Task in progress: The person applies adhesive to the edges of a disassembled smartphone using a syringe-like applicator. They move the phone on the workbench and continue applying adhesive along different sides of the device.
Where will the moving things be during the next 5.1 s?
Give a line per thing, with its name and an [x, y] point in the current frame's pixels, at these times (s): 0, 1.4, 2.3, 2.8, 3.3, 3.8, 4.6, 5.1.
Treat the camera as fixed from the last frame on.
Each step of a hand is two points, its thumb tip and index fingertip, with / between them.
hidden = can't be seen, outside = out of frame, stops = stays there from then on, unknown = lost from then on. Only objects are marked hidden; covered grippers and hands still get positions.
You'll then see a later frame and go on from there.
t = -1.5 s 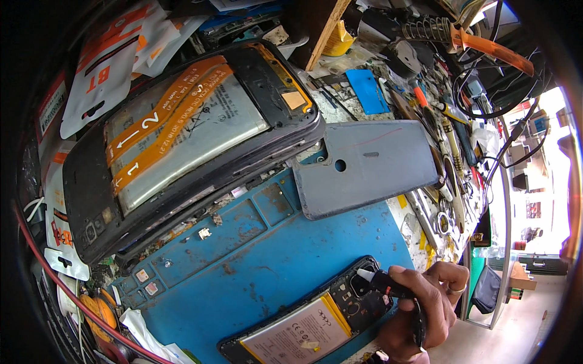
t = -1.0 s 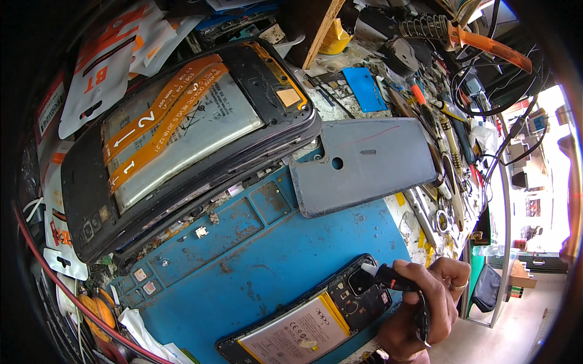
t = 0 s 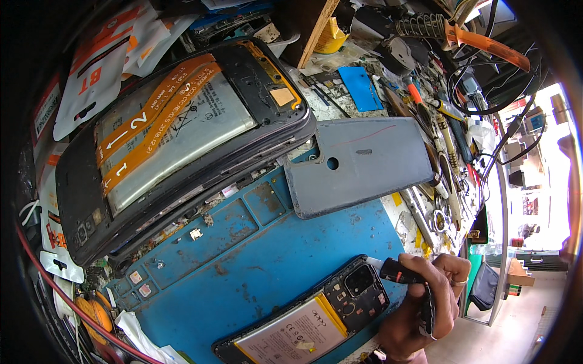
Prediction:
black glue tube with white nozzle: [406, 276] [450, 268] [407, 300] [391, 308] [384, 308] [384, 305] [383, 314] [385, 312]
left hand: outside outside outside/[389, 345] [378, 358]/[388, 334] [383, 357]/[390, 335] [378, 360]/[392, 336] [372, 361]/[381, 342] [372, 359]/[384, 340]
right hand: [408, 280]/[405, 257] [471, 275]/[429, 253] [390, 316]/[398, 287] [393, 306]/[392, 284] [384, 314]/[382, 284] [384, 304]/[385, 283] [368, 311]/[375, 295] [368, 309]/[376, 294]

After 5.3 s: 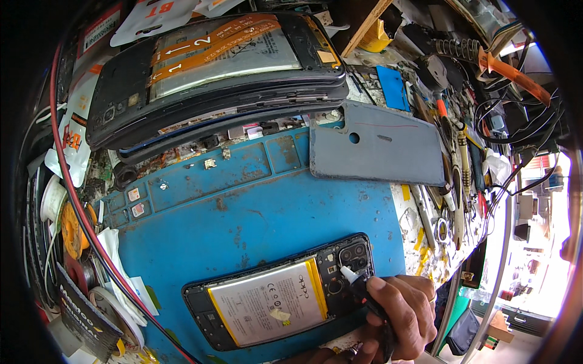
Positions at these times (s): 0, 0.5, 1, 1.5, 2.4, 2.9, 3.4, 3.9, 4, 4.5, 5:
black glue tube with white nozzle: [373, 305] [373, 305] [373, 306] [374, 308] [379, 311] [385, 309] [382, 311] [382, 311] [382, 310] [386, 308] [388, 306]
right hand: [353, 301]/[367, 278] [356, 302]/[368, 281] [357, 304]/[369, 283] [357, 306]/[369, 286] [359, 310]/[374, 287] [361, 313]/[377, 287] [358, 312]/[375, 289] [359, 312]/[376, 288] [361, 312]/[378, 288] [362, 310]/[383, 284] [367, 306]/[386, 284]

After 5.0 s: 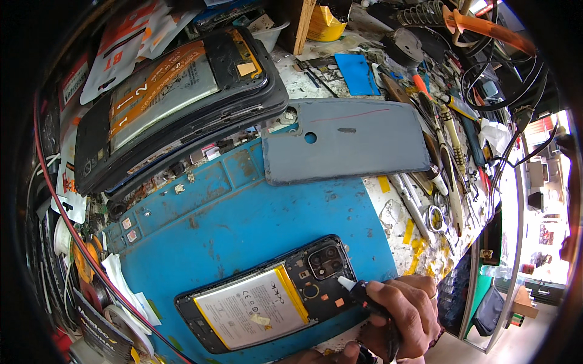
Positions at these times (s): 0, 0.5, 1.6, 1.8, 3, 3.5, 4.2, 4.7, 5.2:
black glue tube with white nozzle: [375, 308] [375, 307] [382, 299] [382, 298] [384, 285] [383, 281] [380, 271] stops
left hand: [333, 362]/[344, 339] [333, 363]/[343, 339] [331, 360]/[350, 339] [332, 359]/[351, 340] [325, 363]/[343, 344] [328, 361]/[350, 348] [335, 362]/[355, 351] stops
right hand: [356, 307]/[368, 285] [359, 306]/[373, 281] [362, 305]/[378, 276] [363, 301]/[379, 274] [364, 291]/[383, 263] [364, 287]/[381, 258] [363, 278]/[378, 247] stops

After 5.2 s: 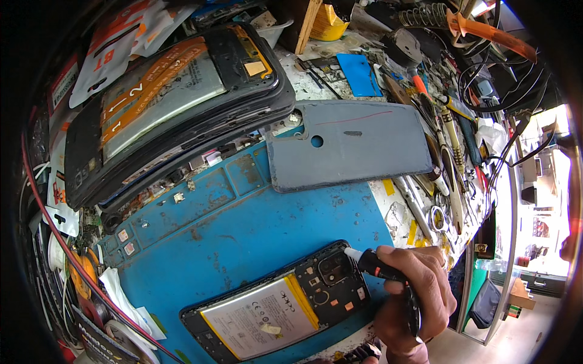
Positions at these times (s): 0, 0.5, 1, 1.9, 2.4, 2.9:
black glue tube with white nozzle: [386, 271] [378, 275] [377, 277] [382, 316] [393, 314] [379, 317]
left hand: outside/[365, 354] outside/[366, 354] outside/[365, 355] outside/[362, 350] [344, 354]/[359, 329] [344, 350]/[350, 327]
right hand: [372, 277]/[385, 250] [365, 280]/[378, 250] [356, 285]/[372, 253] [359, 320]/[372, 295] [368, 325]/[378, 296] [366, 319]/[374, 297]

